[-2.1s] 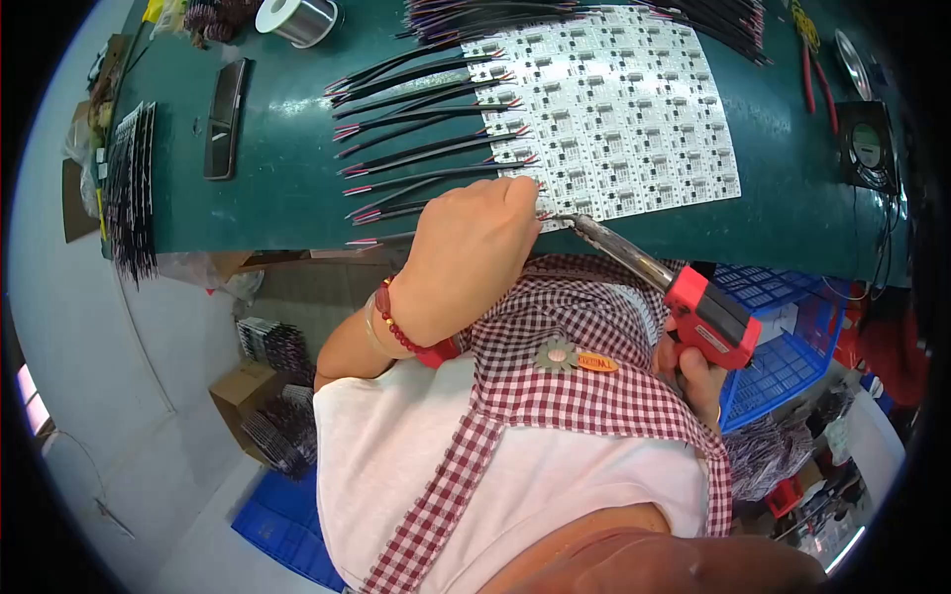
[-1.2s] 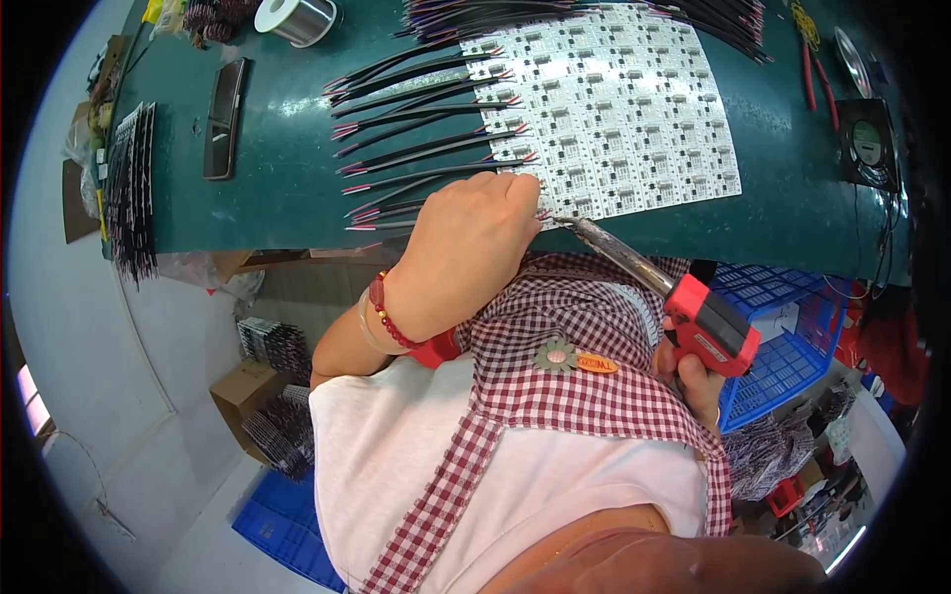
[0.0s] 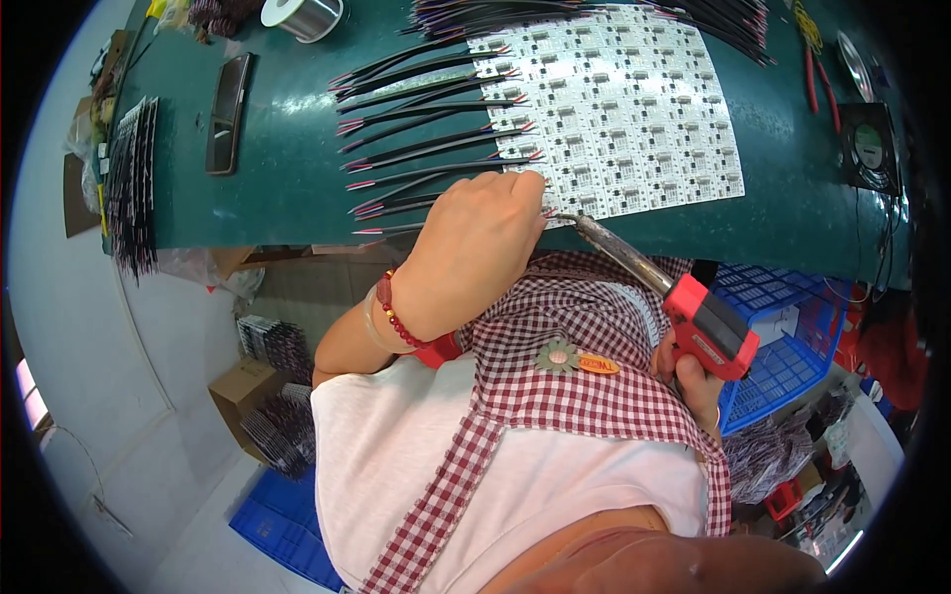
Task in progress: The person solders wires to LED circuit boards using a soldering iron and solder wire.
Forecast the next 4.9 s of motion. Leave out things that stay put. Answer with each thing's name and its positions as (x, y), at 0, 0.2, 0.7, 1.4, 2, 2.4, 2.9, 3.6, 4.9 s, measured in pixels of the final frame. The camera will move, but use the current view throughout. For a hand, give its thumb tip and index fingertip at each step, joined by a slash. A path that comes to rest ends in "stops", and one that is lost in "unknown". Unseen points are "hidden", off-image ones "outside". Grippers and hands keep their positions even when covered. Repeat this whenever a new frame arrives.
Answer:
red soldering gun: (695, 313) (706, 315) (696, 316) (744, 303) (799, 204) (784, 251) (779, 255) (773, 262) (690, 120)
white LED circuit board panel: (617, 113) (617, 113) (617, 113) (617, 113) (609, 116) (593, 147) (589, 145) stops
handful of black wires: hidden hidden hidden hidden hidden hidden (531, 25) (489, 41) (451, 39)
single black wire with red tips: hidden hidden hidden (410, 220) (404, 262) stops
right hand: (681, 362)/(665, 320) (695, 368)/(675, 314) (680, 364)/(664, 327) (723, 358)/(699, 300) (795, 236)/(769, 189) (768, 280)/(749, 233) unknown

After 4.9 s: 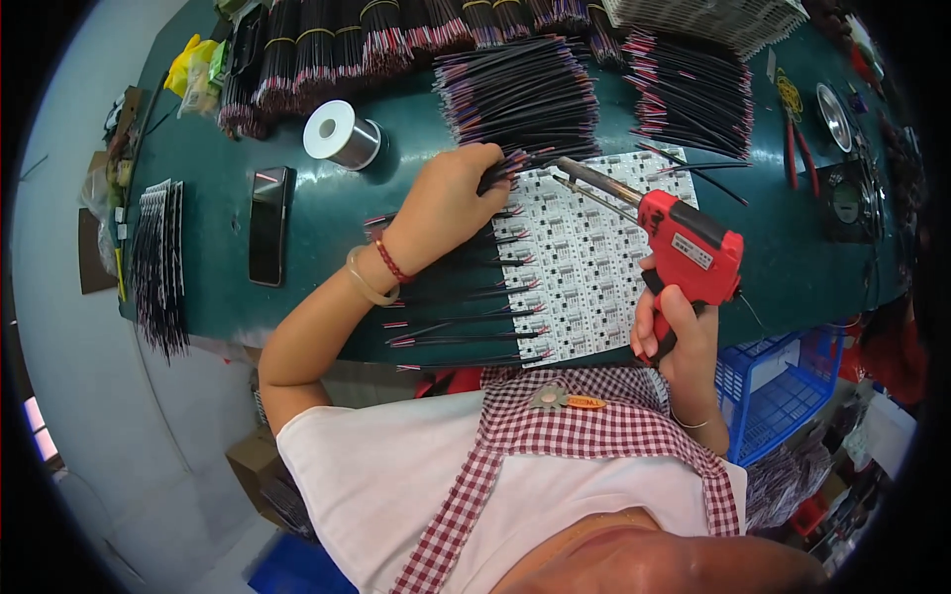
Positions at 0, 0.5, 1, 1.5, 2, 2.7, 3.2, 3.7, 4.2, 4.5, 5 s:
red soldering gun: (681, 245) (687, 270) (659, 245) (654, 246) (663, 253) (656, 257) (673, 265) (686, 272) (669, 270) (664, 272) (661, 278)
handful of black wires: (495, 171) (491, 176) (490, 168) (497, 167) (500, 169) (504, 170) (506, 174) (490, 186) (494, 192) (504, 192) (509, 191)
left hand: (505, 182)/(490, 175) (503, 185)/(491, 168) (501, 177)/(484, 166) (503, 177)/(491, 163) (503, 177)/(490, 166) (507, 178)/(489, 172) (508, 181)/(492, 172) (500, 189)/(487, 178) (510, 202)/(486, 193) (514, 204)/(490, 194) (515, 203)/(495, 194)
right hand: (676, 282)/(649, 261) (675, 303)/(649, 279) (648, 282)/(630, 265) (635, 287)/(623, 284) (646, 293)/(631, 269) (636, 296)/(624, 288) (653, 306)/(639, 280) (668, 312)/(651, 284) (655, 307)/(635, 286) (648, 313)/(631, 294) (641, 319)/(626, 323)

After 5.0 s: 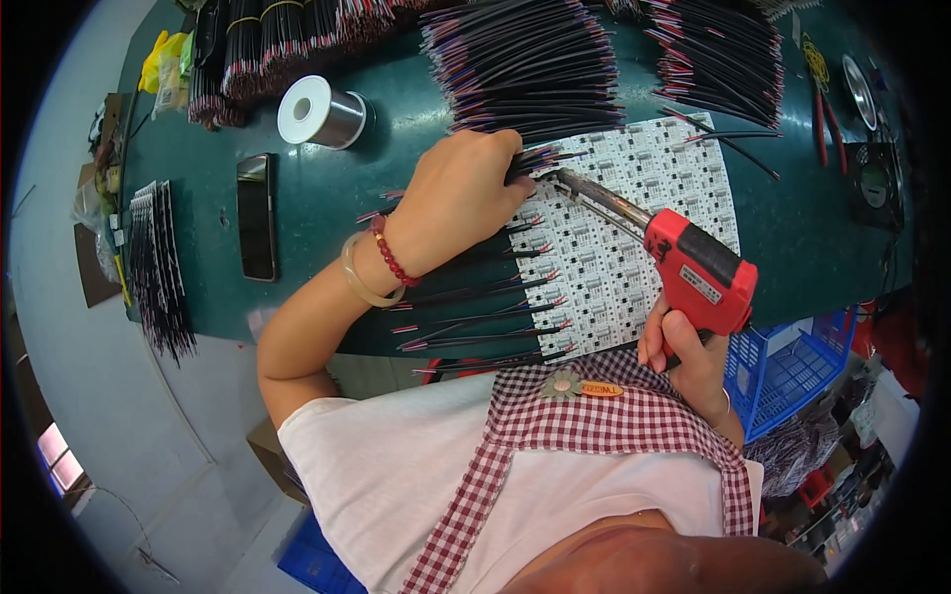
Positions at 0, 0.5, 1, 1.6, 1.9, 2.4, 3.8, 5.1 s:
red soldering gun: (691, 266) (703, 269) (692, 274) (705, 283) (726, 294) (716, 296) (702, 301) (697, 303)
handful of black wires: (517, 165) (519, 164) (525, 172) (526, 171) (524, 164) (508, 207) (524, 198) (527, 198)
left hand: (525, 178)/(501, 169) (526, 177)/(500, 168) (524, 184)/(509, 168) (522, 186)/(509, 174) (522, 177)/(507, 162) (517, 209)/(511, 195) (526, 210)/(514, 198) (529, 207)/(515, 194)
right hand: (669, 312)/(651, 315) (678, 316)/(662, 283) (668, 321)/(651, 311) (679, 329)/(665, 294) (701, 339)/(684, 296) (702, 342)/(678, 304) (677, 345)/(663, 309) (669, 349)/(659, 309)

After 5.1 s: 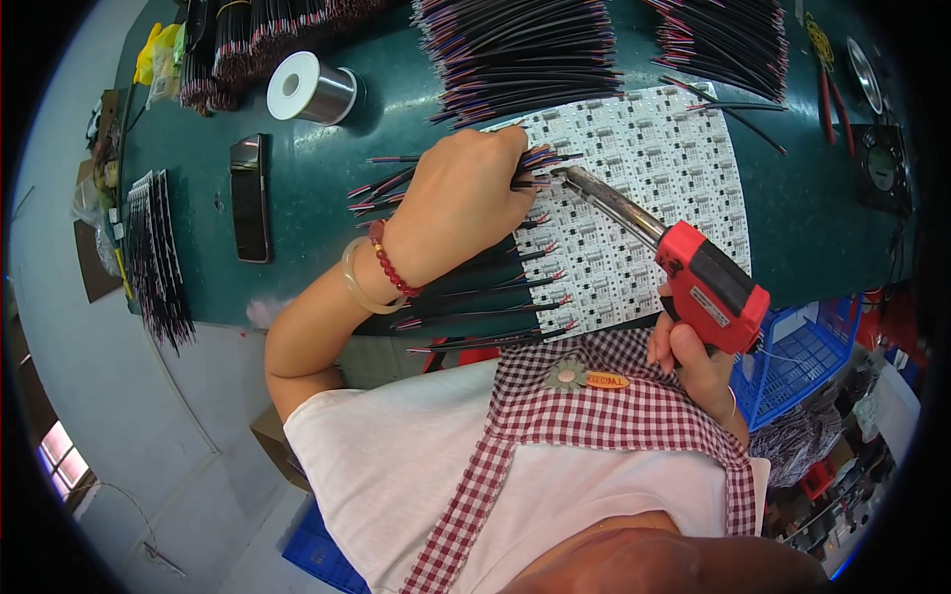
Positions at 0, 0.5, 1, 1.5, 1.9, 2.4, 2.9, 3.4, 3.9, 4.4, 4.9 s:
red soldering gun: (701, 279) (710, 283) (700, 283) (704, 288) (735, 303) (713, 301) (704, 299) (707, 301) (706, 298) (702, 296) (717, 305)
handful of black wires: (520, 168) (522, 168) (526, 170) (533, 175) (527, 177) (516, 209) (525, 208) (535, 207) stops
left hand: (522, 178)/(508, 164) (522, 176)/(508, 166) (518, 179)/(512, 167) (525, 184)/(516, 165) (518, 182)/(514, 171) (521, 207)/(517, 201) (530, 207)/(526, 201) stops
right hand: (672, 328)/(661, 286) (681, 332)/(669, 284) (674, 331)/(661, 301) (671, 337)/(662, 293) (700, 347)/(691, 296) (691, 347)/(676, 303) (678, 345)/(667, 310) (673, 348)/(663, 303) (685, 345)/(668, 306) (682, 342)/(668, 311) (694, 352)/(677, 300)

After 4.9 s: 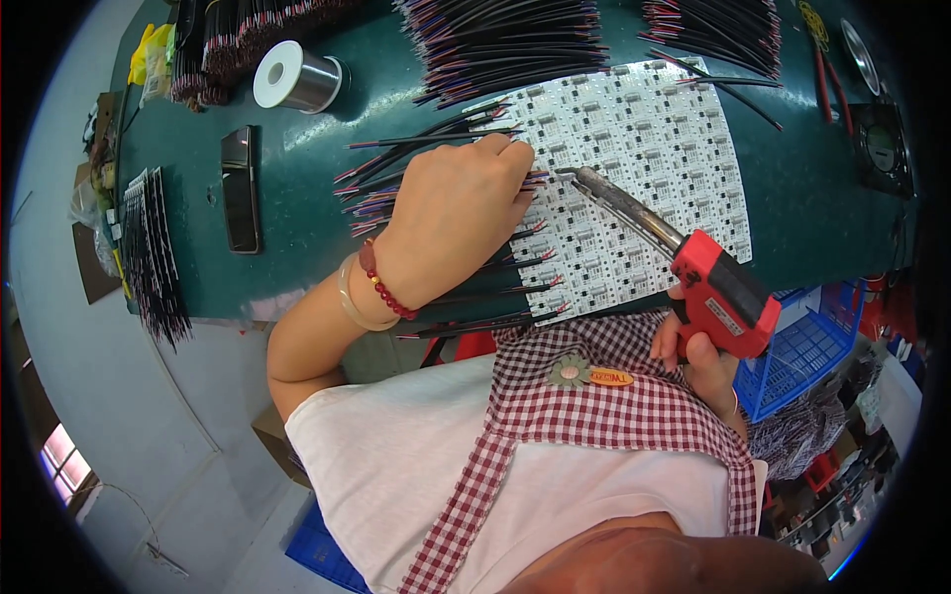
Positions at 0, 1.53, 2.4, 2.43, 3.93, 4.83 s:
red soldering gun: (715, 287) (709, 290) (731, 238) (730, 240) (730, 245) (726, 287)
handful of black wires: (526, 183) (538, 190) hidden hidden hidden (501, 189)
left hand: (520, 187)/(508, 177) (525, 192)/(517, 182) (354, 118)/(346, 116) (353, 116)/(345, 114) (436, 163)/(416, 156) (523, 188)/(501, 179)
right hand: (692, 336)/(673, 282) (680, 340)/(668, 291) (711, 281)/(680, 305) (710, 283)/(680, 306) (706, 289)/(674, 304) (715, 341)/(686, 284)

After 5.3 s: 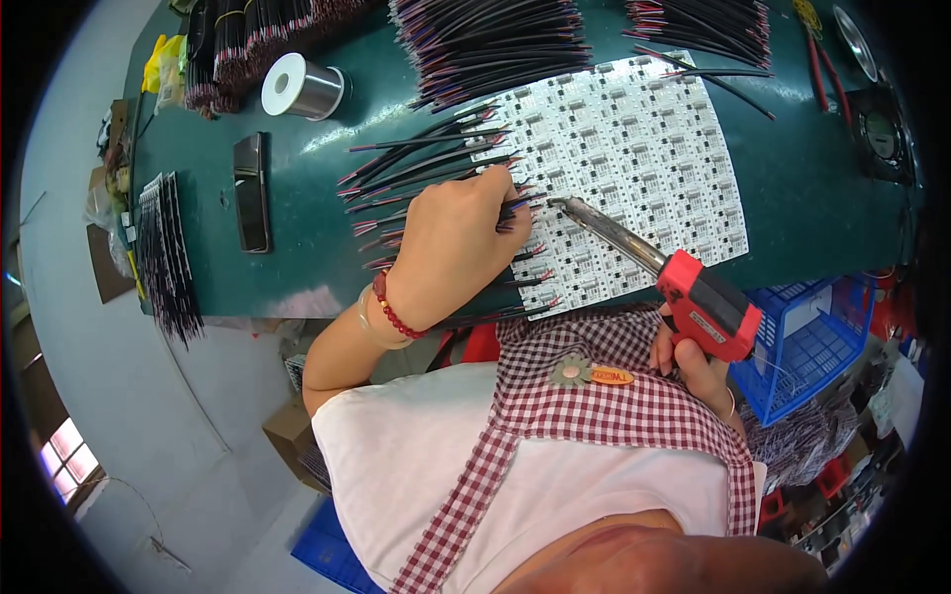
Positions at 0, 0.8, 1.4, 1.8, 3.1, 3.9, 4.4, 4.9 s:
red soldering gun: (695, 296) (692, 296) (698, 299) (692, 298) (702, 299) (713, 306) (760, 281) (780, 214)
handful of black wires: (507, 212) (515, 201) (518, 201) (518, 202) (520, 200) (533, 212) (462, 187) (346, 225)
left hand: (518, 208)/(501, 204) (517, 203)/(505, 197) (517, 203)/(506, 196) (515, 203)/(506, 198) (519, 204)/(506, 199) (528, 211)/(514, 200) (534, 204)/(526, 190) (425, 183)/(413, 177)
right hand: (678, 346)/(663, 298) (670, 345)/(659, 313) (674, 349)/(664, 303) (667, 350)/(657, 307) (680, 346)/(667, 299) (688, 350)/(674, 304) (747, 307)/(720, 263) (777, 242)/(740, 240)

